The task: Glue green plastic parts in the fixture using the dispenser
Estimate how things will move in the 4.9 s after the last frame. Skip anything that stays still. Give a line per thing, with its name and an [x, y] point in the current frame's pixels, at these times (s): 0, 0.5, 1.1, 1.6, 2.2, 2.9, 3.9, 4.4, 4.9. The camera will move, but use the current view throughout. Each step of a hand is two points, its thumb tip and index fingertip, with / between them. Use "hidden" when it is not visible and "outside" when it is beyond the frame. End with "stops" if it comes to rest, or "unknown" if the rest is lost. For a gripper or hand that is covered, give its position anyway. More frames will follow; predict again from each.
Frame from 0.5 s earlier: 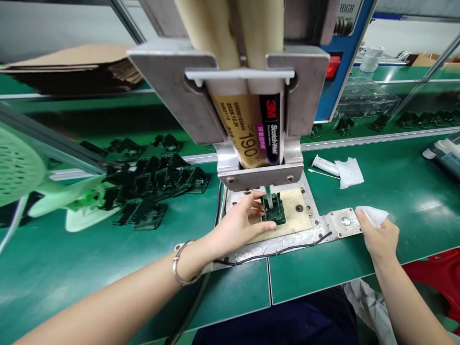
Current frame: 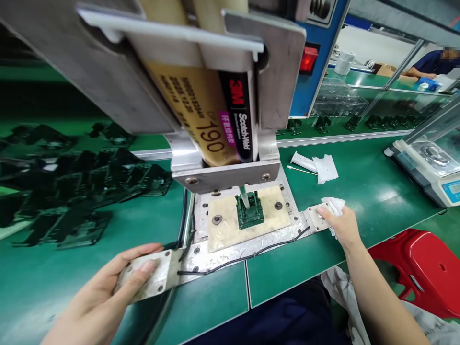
green plastic part: [249, 210] [249, 210] [249, 210] [249, 210] [249, 210] [249, 210] [249, 210] [250, 210] [246, 242]

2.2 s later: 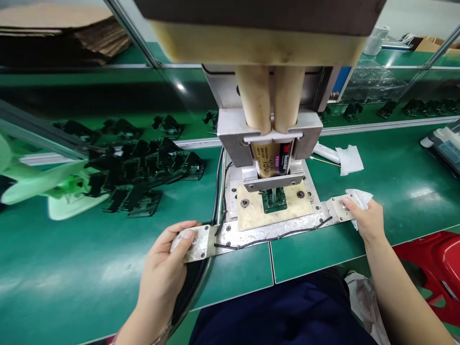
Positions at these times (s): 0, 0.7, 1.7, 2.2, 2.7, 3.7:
white wiping cloth: [359, 199] [361, 199] [361, 199] [361, 199] [361, 198] [301, 320]
green plastic part: [274, 199] [274, 199] [274, 199] [274, 195] [272, 223] outside
left hand: [196, 228]/[193, 226] [196, 230]/[194, 226] [200, 228]/[194, 224] [276, 210]/[264, 181] unknown
right hand: [341, 198]/[346, 194] [343, 198]/[348, 194] [342, 197]/[347, 193] [342, 198]/[347, 194] [344, 198]/[349, 195] outside/[315, 328]

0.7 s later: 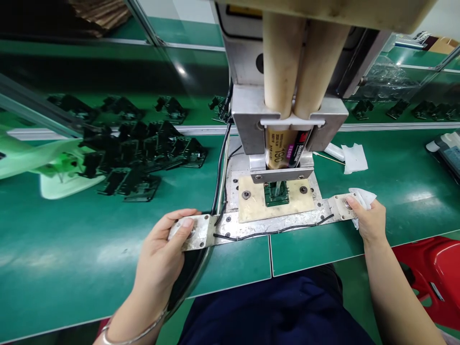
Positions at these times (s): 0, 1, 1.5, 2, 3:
white wiping cloth: [363, 198] [363, 199] [363, 199] [364, 198] [302, 315]
green plastic part: [276, 193] [276, 193] [276, 188] [274, 216] outside
left hand: [195, 218]/[193, 215] [199, 216]/[193, 212] [278, 204]/[267, 174] unknown
right hand: [345, 197]/[350, 193] [345, 196]/[349, 192] [344, 196]/[349, 193] [346, 197]/[351, 194] outside/[314, 324]

